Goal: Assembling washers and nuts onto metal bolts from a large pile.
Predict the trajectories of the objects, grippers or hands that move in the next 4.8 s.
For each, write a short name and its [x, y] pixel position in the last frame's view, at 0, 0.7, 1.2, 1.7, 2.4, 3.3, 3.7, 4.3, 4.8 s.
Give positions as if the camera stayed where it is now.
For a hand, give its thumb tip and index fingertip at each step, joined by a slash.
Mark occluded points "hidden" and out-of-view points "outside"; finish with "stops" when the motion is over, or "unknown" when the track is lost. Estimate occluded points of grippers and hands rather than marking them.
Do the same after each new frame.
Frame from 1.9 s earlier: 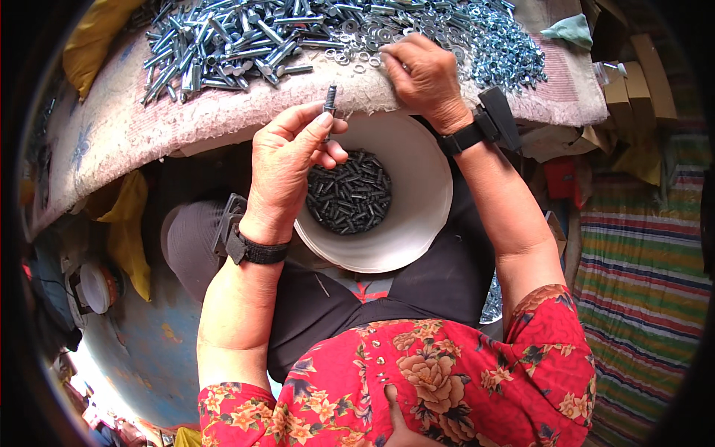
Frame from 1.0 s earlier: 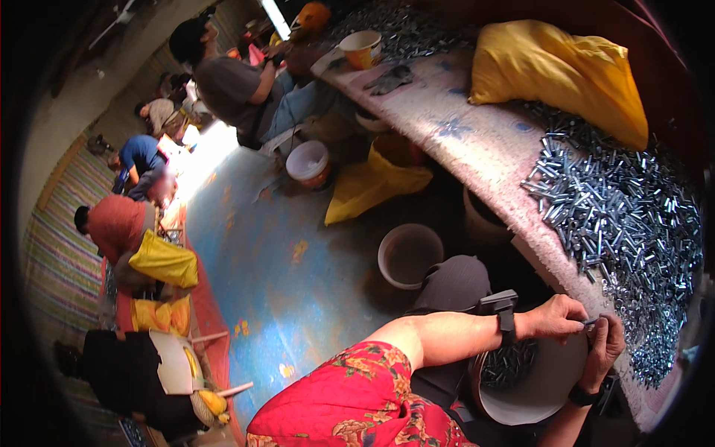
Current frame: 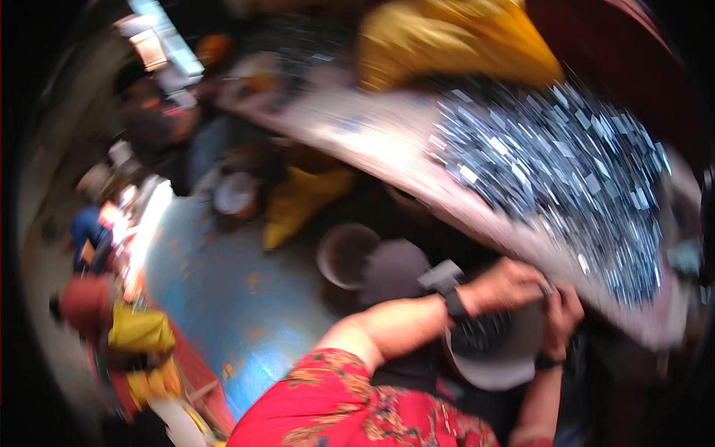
sleeved metal bolt: [544, 288] [541, 269] [544, 274] [544, 284] [538, 300] [533, 300] [536, 281] stops
flat metal washer: [545, 272] [541, 269] [545, 274] [546, 283] [540, 300] [537, 302] [543, 285] stops
small hex nut: hidden hidden hidden [555, 281] [550, 297] [541, 302] [552, 289] [553, 289] [551, 295]
left hand: [541, 290]/[544, 285] [536, 273]/[539, 273] [539, 279]/[542, 278] [541, 288]/[543, 287] [536, 300]/[535, 305] [532, 300]/[534, 303] [530, 281]/[533, 277] [536, 268]/[523, 286] [535, 271]/[523, 287]
right hand: [552, 288]/[548, 282] [619, 266]/[621, 258] [600, 277]/[605, 272] [557, 286]/[570, 267] [549, 303]/[558, 278] [544, 298]/[551, 290] [548, 293]/[553, 286] [544, 294]/[551, 288] [546, 295]/[548, 300]

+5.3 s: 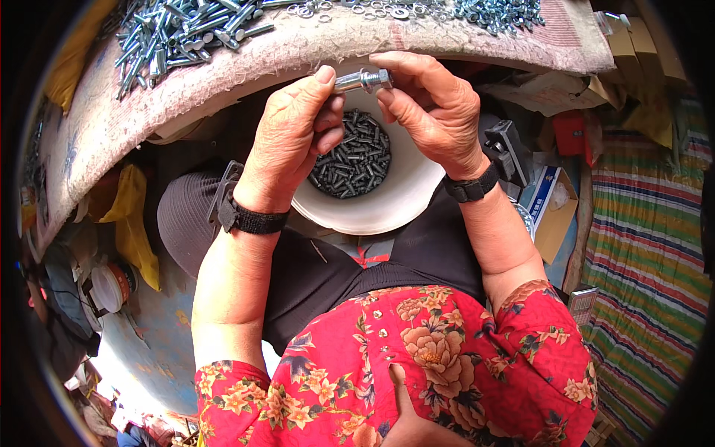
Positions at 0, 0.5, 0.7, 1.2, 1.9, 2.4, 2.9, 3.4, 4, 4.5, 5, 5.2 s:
sleeved metal bolt: [355, 82] [364, 83] [365, 84] [370, 93] [382, 91] [393, 99] [378, 97] [394, 95] hidden hidden hidden hidden
flat metal washer: [365, 80] [375, 80] [379, 79] [374, 87] [399, 84] [409, 102] [390, 101] [402, 98] hidden hidden hidden hidden
small hex nut: [383, 78] [394, 75] [391, 77] [384, 76] [413, 76] [424, 101] [406, 102] hidden hidden hidden hidden hidden
metal bolt: hidden hidden hidden hidden hidden hidden hidden hidden hidden outside [323, 50] [347, 65]
metal sleeve: hidden hidden hidden hidden hidden hidden hidden hidden hidden hidden outside [384, 21]
left hand: [323, 67]/[337, 96] [333, 69]/[348, 102] [350, 81]/[347, 103] [369, 103]/[378, 96] [355, 93]/[363, 91] [358, 75]/[370, 125] [353, 74]/[352, 114] [371, 74]/[352, 87] [249, 30]/[245, 27] [236, 1]/outside [321, 58]/[330, 54] [345, 71]/[352, 67]
right hand: [377, 95]/[378, 63] [380, 86]/[393, 73] [384, 71]/[391, 81] [390, 85]/[381, 65] [405, 84]/[411, 76] [407, 112]/[421, 90] [394, 109]/[401, 98] [419, 82]/[398, 117] [490, 34]/[493, 34] outside outside [386, 27]/[381, 9]

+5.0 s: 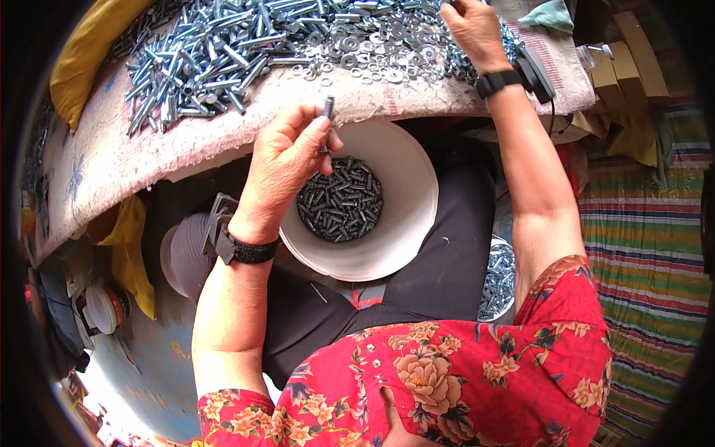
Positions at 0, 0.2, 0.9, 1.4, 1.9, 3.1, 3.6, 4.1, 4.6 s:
metal bolt: [327, 114] [348, 129] [321, 133] [312, 133] [314, 131] [392, 141] [382, 124] [375, 133] [362, 136]
metal sleeve: [452, 4] [383, 88] [321, 141] [312, 141] [315, 138] hidden [378, 131] [369, 139] [357, 141]
flat metal washer: hidden hidden hidden hidden hidden [397, 138] [386, 122] [375, 133] [364, 135]
small hex nut: hidden hidden hidden hidden hidden hidden [457, 70] [391, 123] [374, 126]
left hand: [325, 122]/[333, 117] [347, 136]/[353, 130] [329, 147]/[335, 132] [322, 147]/[329, 136] [322, 142]/[331, 136] [400, 154]/[402, 142] [393, 141]/[392, 132] [371, 144]/[378, 137] [358, 148]/[362, 137]
right hand: [443, 7]/outside [384, 94]/[381, 75] [350, 58]/[362, 50] [340, 68]/[345, 63] [325, 69]/[335, 70] [401, 140]/[402, 133] [451, 73]/[445, 55] [401, 131]/[390, 110] [380, 135]/[379, 117]

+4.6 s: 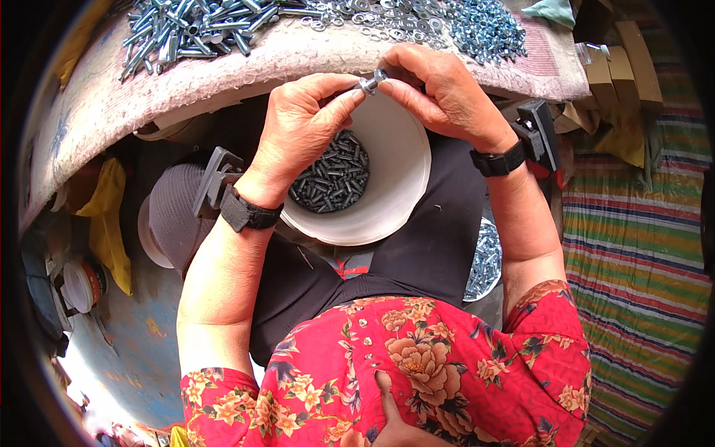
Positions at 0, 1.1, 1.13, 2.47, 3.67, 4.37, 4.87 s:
metal bolt: [365, 87] [368, 119] [367, 123] hidden hidden hidden hidden
metal sleeve: [360, 92] [362, 123] [362, 125] hidden hidden hidden hidden
flat metal washer: [368, 86] [374, 117] [374, 120] hidden hidden hidden hidden
small hex nut: [380, 76] [384, 113] [385, 116] hidden hidden hidden hidden
metal bolt: hidden hidden hidden [310, 8] [319, 95] [292, 67] [295, 67]
metal sleeve: hidden hidden hidden hidden [332, 79] [292, 69] [295, 69]
left hand: [361, 97]/[364, 89] [363, 128]/[365, 120] [365, 131]/[367, 120] [303, 23]/[305, 11] [324, 105]/[332, 83] [286, 72]/[297, 65] [291, 71]/[302, 64]
right hand: [385, 85]/[386, 67] [374, 119]/[383, 115] [374, 119]/[386, 119] outside [320, 82]/[340, 93] [369, 4]/outside [385, 2]/[390, 0]

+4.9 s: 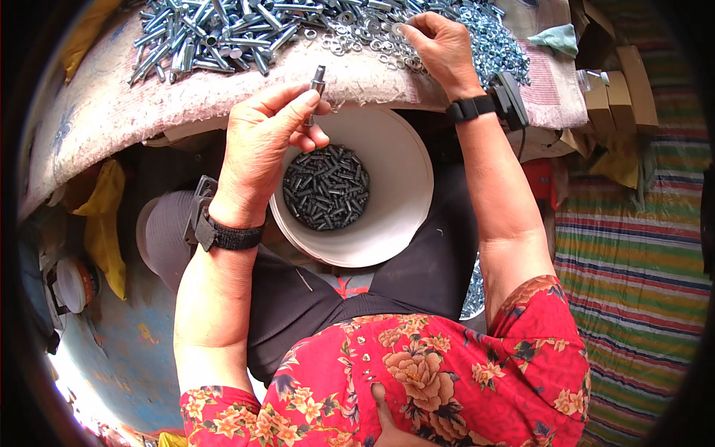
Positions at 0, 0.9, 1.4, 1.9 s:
metal bolt: [315, 93] [331, 102] [379, 116] [409, 116]
metal sleeve: [315, 95] [331, 103] [377, 116] [405, 117]
flat metal washer: hidden hidden [395, 99] [429, 111]
left hand: [311, 97]/[321, 90] [329, 105]/[336, 99] [382, 126]/[383, 106] [409, 124]/[412, 111]
right hand: [401, 29]/[406, 27] [387, 51]/[393, 48] [400, 96]/[388, 91] [444, 101]/[429, 96]

